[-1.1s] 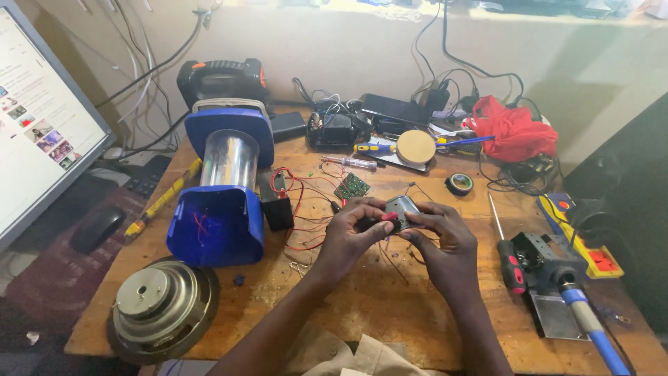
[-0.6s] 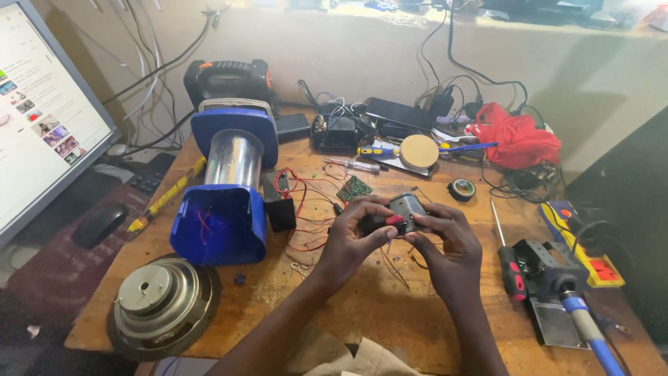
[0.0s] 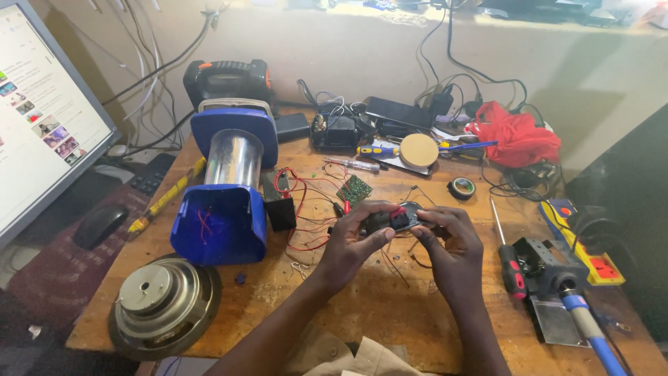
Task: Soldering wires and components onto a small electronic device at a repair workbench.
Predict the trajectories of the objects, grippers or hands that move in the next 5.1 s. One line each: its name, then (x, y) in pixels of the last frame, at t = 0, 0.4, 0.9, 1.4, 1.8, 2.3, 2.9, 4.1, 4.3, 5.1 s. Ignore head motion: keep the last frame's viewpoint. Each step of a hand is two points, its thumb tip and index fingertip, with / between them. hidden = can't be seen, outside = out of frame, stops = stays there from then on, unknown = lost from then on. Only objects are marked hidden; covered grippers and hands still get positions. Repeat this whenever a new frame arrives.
black plastic device casing: (390, 218) (391, 216) (389, 209) (382, 205) (394, 217) (403, 226) (388, 206) (361, 271) (335, 272) (335, 272)
small red and black switch: (399, 217) (398, 220) (398, 224) (398, 223) (406, 233) (413, 240) (421, 228) (439, 235) (440, 229) (429, 231)
left hand: (394, 231)/(395, 205) (398, 235)/(395, 204) (393, 227)/(371, 188) (393, 229)/(373, 197) (389, 236)/(382, 221) (392, 239)/(387, 228) (377, 223)/(375, 198) (351, 265)/(346, 266) (392, 257)/(398, 243) (430, 241)/(434, 232)
right hand: (415, 226)/(422, 211) (414, 228)/(421, 212) (408, 235)/(418, 222) (397, 241)/(411, 216) (394, 239)/(412, 230) (397, 243)/(419, 237) (416, 237)/(422, 227) (436, 244)/(442, 231) (435, 241)/(443, 217) (461, 249)/(449, 236)

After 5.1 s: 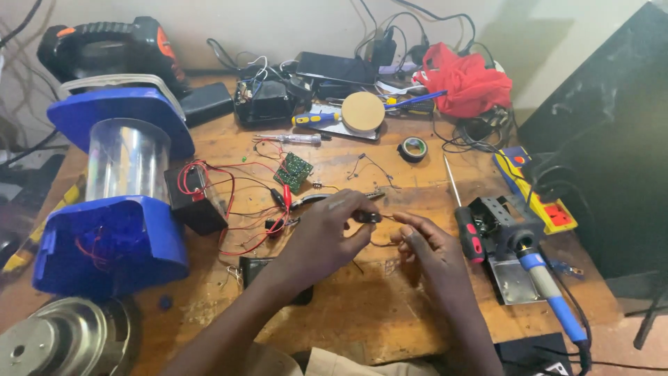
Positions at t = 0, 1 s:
small red and black switch: (368, 217) (351, 227)
left hand: (371, 229)/(375, 218) (348, 233)/(351, 223)
right hand: (408, 231)/(394, 215) (384, 228)/(391, 228)

